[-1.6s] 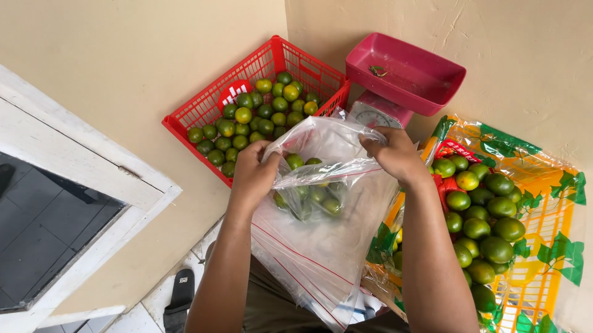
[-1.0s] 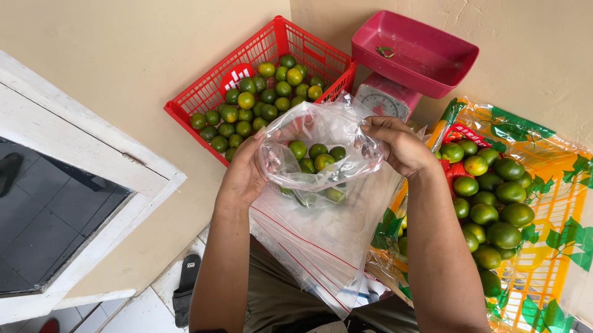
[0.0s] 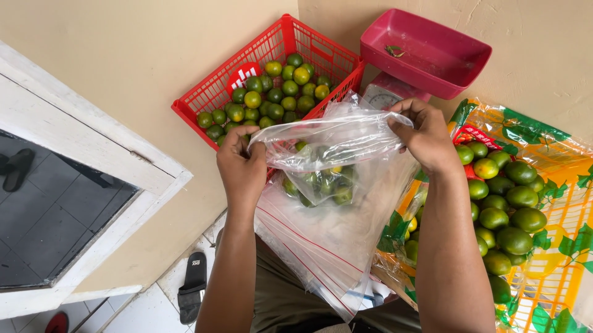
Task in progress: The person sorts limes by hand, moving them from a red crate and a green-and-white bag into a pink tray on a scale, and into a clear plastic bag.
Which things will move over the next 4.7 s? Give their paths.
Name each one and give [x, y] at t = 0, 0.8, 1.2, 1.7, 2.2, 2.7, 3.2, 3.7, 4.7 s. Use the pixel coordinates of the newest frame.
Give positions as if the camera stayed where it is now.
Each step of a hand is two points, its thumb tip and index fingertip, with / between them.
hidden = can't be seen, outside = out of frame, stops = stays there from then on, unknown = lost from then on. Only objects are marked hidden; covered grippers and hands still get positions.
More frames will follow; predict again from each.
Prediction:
clear zip bag filled with limes: [324, 159] [326, 154] [328, 158] [321, 154] [319, 169] [319, 163] [322, 154] [325, 165] [336, 175]
left hand: [254, 149]/[258, 130] [262, 147]/[260, 125] [248, 130]/[248, 117] [225, 118]/[219, 126] [241, 158]/[239, 150] [223, 133]/[219, 122] [270, 154]/[263, 129] [222, 138]/[225, 165] [261, 206]/[267, 215]
right hand: [387, 122]/[392, 113] [403, 107]/[402, 105] [410, 108]/[433, 99] [406, 91]/[424, 80] [404, 114]/[400, 113] [467, 71]/[473, 78] [409, 128]/[405, 103] [438, 89]/[441, 96] [428, 91]/[427, 96]

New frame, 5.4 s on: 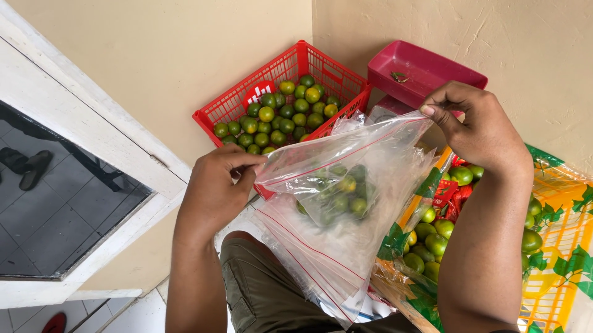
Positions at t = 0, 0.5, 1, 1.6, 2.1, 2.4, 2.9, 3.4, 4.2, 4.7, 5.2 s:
clear zip bag filled with limes: [338, 174] [339, 170] [343, 167] [340, 186] [331, 195] [332, 195] [327, 196] [331, 193] stops
left hand: [253, 169]/[269, 161] [258, 144]/[253, 131] [222, 126]/[208, 111] [308, 157]/[309, 150] [299, 160]/[296, 161] [298, 161]/[297, 162] [299, 162]/[297, 167] [291, 158]/[290, 163] [305, 168]/[297, 164] [299, 162]/[292, 162] [297, 159]/[299, 161]
right hand: [424, 110]/[424, 111] [438, 110]/[437, 115] [445, 111]/[443, 114] [324, 163]/[320, 147] [313, 167]/[315, 160] [311, 167]/[312, 164] [309, 166]/[317, 169] [318, 167]/[322, 163] [322, 162]/[332, 162] [327, 166]/[333, 164] [323, 166]/[326, 162]

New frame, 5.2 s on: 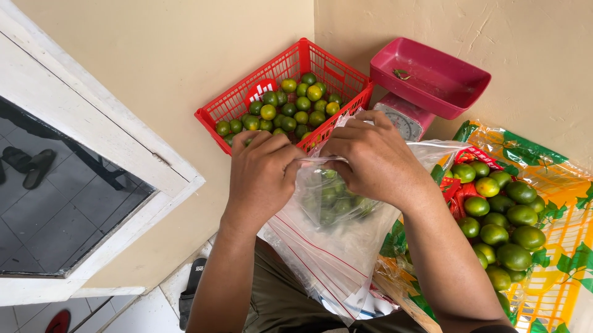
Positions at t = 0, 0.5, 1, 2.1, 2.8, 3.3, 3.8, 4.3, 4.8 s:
clear zip bag filled with limes: [338, 190] [338, 189] [337, 188] [347, 179] [356, 180] [356, 180] [357, 182] [361, 185] [350, 184]
left hand: [301, 158]/[303, 161] [314, 163]/[316, 159] [321, 159]/[323, 158] [341, 148]/[341, 145] [362, 139]/[359, 132] [366, 142]/[360, 139] [358, 142]/[357, 137] [366, 152]/[362, 150] [348, 154]/[345, 150]
right hand: [327, 166]/[330, 162] [333, 162]/[340, 161] [338, 158]/[344, 161] [365, 143]/[361, 143] [374, 137]/[376, 130] [382, 134]/[385, 131] [380, 134]/[386, 133] [383, 147]/[390, 148] [378, 148]/[385, 145]

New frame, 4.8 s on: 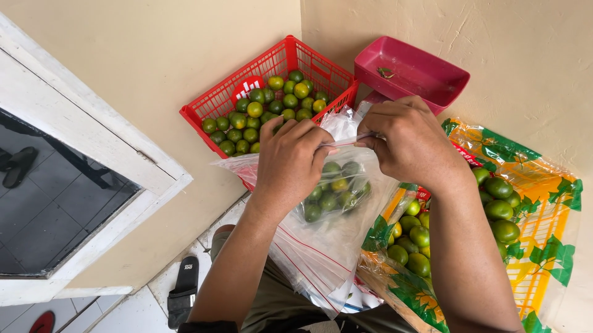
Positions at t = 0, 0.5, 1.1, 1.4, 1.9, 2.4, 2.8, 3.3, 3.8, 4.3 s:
clear zip bag filled with limes: [334, 179] [329, 180] [322, 181] [323, 179] [320, 180] [320, 176] [322, 168] [320, 161] [322, 157] [322, 147]
left hand: [332, 149]/[328, 145] [322, 148]/[322, 143] [307, 151]/[311, 145] [308, 151]/[308, 145] [309, 151]/[307, 149] [294, 155]/[285, 151] [291, 196]/[252, 151] [313, 185]/[303, 171] [312, 191]/[285, 159] [306, 175]/[292, 161]
right hand: [360, 143]/[367, 140] [348, 152]/[351, 142] [339, 150]/[340, 147] [346, 141]/[347, 144] [329, 145]/[333, 151] [337, 135]/[340, 135] [433, 131]/[454, 51] [337, 176]/[335, 164] [336, 160]/[341, 160] [342, 163]/[342, 150]

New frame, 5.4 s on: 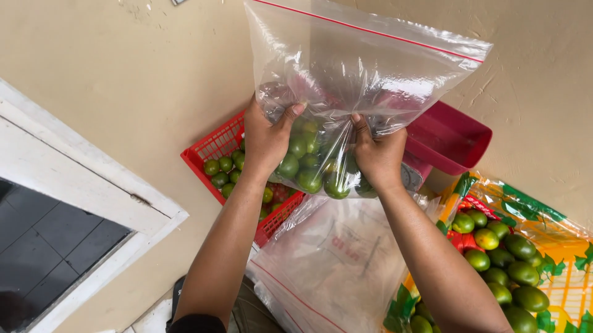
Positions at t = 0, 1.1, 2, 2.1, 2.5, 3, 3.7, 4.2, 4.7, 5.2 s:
clear zip bag filled with limes: [343, 102] [353, 66] [346, 78] stops
empty clear zip bag: [343, 261] [343, 261] [343, 261] [343, 261] [343, 261] [343, 261] [343, 261] [343, 261] [348, 223] [348, 210]
left hand: [306, 104]/[291, 95] [342, 61]/[319, 49] [329, 124]/[328, 112] [327, 133]/[326, 122] [329, 186]/[333, 172] [320, 245]/[320, 221] [320, 247]/[319, 225] [315, 247]/[316, 227] [302, 255]/[297, 236] [299, 251]/[295, 234]
right hand: [356, 118]/[358, 111] [367, 64]/[393, 58] [364, 103]/[380, 83] [355, 115]/[365, 97] [337, 172]/[336, 157] [336, 240]/[331, 211] [349, 222]/[351, 198] [327, 237]/[328, 216] [317, 284]/[315, 248] [324, 228]/[322, 225]

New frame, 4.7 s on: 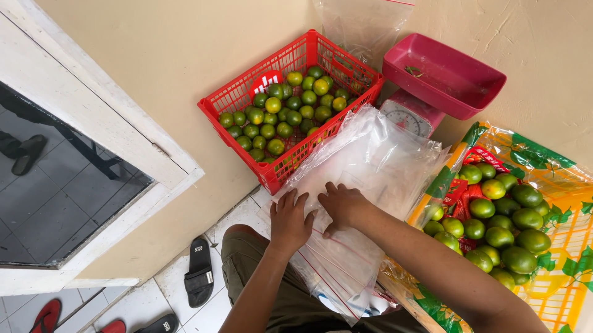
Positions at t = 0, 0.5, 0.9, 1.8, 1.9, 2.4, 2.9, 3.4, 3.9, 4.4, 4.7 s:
empty clear zip bag: [358, 185] [358, 172] [356, 172] [356, 188] stops
left hand: [312, 211]/[308, 195] [309, 205]/[306, 189] [290, 211]/[269, 196] [298, 199]/[298, 191] [302, 190]/[304, 183] [276, 137]/[267, 116] [271, 148]/[270, 130] [278, 142]/[268, 125] [273, 148]/[269, 127] [270, 148]/[275, 132] [271, 147]/[276, 131]
right hand: [326, 237]/[325, 206] [334, 185]/[332, 185] [334, 169]/[344, 181] [317, 193]/[310, 188] [315, 178]/[308, 174] [294, 122]/[282, 101] [296, 136]/[291, 135] [301, 133]/[289, 109] [304, 137]/[290, 115] stops

